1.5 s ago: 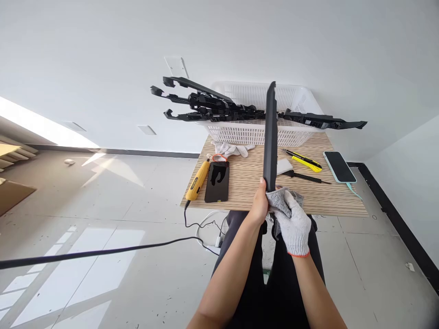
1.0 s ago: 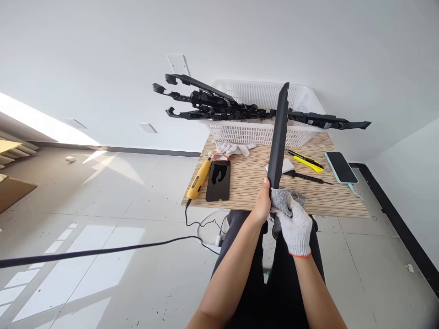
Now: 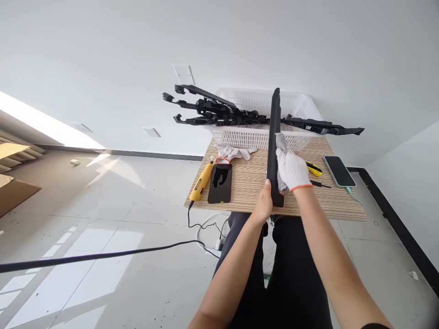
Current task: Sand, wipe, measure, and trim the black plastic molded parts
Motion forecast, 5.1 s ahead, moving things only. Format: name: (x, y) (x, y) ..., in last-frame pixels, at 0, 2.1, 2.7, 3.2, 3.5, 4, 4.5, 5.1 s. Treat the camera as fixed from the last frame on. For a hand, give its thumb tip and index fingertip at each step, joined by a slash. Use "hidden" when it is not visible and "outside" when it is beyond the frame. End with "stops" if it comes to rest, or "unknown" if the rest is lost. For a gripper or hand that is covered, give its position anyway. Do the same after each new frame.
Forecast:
gray wiping cloth: (282, 155) (279, 192) (276, 167) (275, 189) (283, 196) (302, 203) (282, 185) (285, 135)
right hand: (279, 152)/(283, 148) (268, 195)/(267, 182) (271, 164)/(270, 152) (268, 206)/(259, 198) (277, 214)/(270, 206) (299, 216)/(292, 199) (263, 202)/(262, 183) (262, 149)/(265, 134)

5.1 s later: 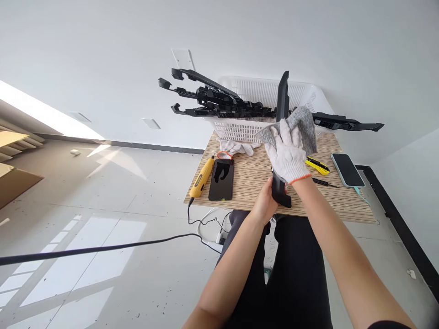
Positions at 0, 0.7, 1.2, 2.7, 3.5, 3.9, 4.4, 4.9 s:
long black plastic molded part: (281, 139) (284, 143) (280, 145) (276, 146) (276, 149) (276, 148) (275, 150) (275, 151)
gray wiping cloth: (294, 130) (293, 87) (287, 86) (333, 188) (322, 186) (342, 144) (318, 167) (322, 168)
black caliper: (319, 182) (319, 182) (319, 182) (319, 182) (319, 182) (319, 182) (319, 182) (306, 182)
left hand: (272, 177)/(283, 177) (270, 174)/(282, 182) (271, 175)/(279, 181) (266, 177)/(278, 178) (266, 179)/(280, 175) (267, 177)/(274, 179) (270, 180)/(284, 177) (270, 180)/(285, 176)
right hand: (267, 145)/(271, 128) (284, 80)/(293, 99) (277, 94)/(285, 90) (315, 197)/(318, 174) (315, 185)/(320, 181) (323, 158)/(331, 142) (310, 175)/(311, 170) (307, 185)/(308, 175)

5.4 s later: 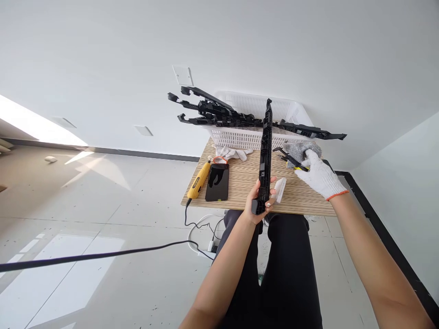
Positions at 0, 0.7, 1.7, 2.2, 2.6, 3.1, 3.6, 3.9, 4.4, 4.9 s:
black caliper: (295, 162) (325, 153) (275, 142) (273, 143) (273, 142) (272, 143) (269, 141) (272, 141) (284, 173) (274, 187)
left hand: (260, 180)/(275, 178) (265, 182)/(277, 179) (268, 182)/(276, 182) (269, 183)/(278, 182) (268, 183)/(278, 186) (268, 183)/(278, 186) (267, 183)/(278, 181) (266, 182)/(278, 184) stops
right hand: (296, 170)/(301, 156) (324, 157)/(319, 151) (273, 148)/(273, 147) (270, 151)/(271, 143) (270, 152)/(275, 141) (269, 150)/(274, 149) (267, 150)/(269, 148) (269, 152)/(276, 140) (283, 186)/(289, 175) (276, 197)/(279, 192)

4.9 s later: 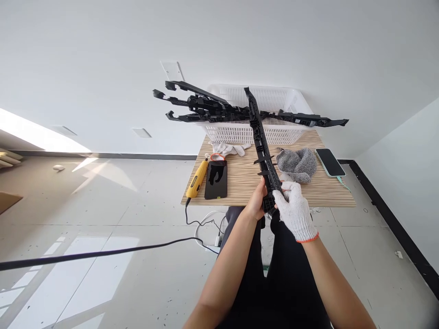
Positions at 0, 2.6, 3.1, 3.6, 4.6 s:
long black plastic molded part: (261, 149) hidden (309, 99) (304, 120) (304, 120)
black caliper: (273, 181) (297, 173) stops
left hand: (264, 176)/(281, 179) (266, 174)/(276, 178) (267, 175)/(277, 179) (268, 175)/(276, 179) (265, 174)/(270, 178)

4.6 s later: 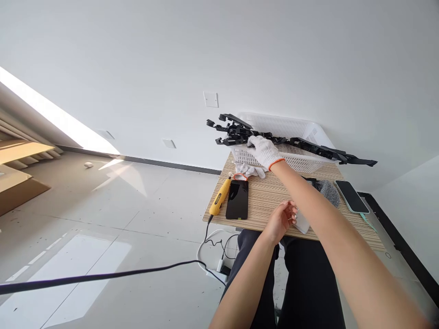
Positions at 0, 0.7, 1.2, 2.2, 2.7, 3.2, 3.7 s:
left hand: (290, 202)/(293, 205) (287, 202)/(284, 209) (279, 203)/(273, 207) (271, 208)/(265, 205) (269, 209)/(264, 203) (275, 208)/(270, 202) (282, 210)/(279, 204)
right hand: (247, 149)/(249, 146) (266, 153)/(266, 151) (275, 166)/(278, 156) (259, 177)/(256, 174) (258, 177)/(256, 176) (278, 169)/(274, 165) (331, 152)/(328, 147)

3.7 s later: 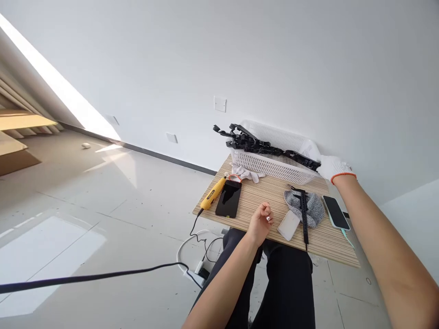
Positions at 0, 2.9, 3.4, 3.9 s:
long black plastic molded part: (314, 164) hidden (375, 191) (370, 195)
left hand: (269, 213)/(266, 208) (277, 216)/(274, 214) (282, 248)/(307, 274) (293, 243)/(296, 243)

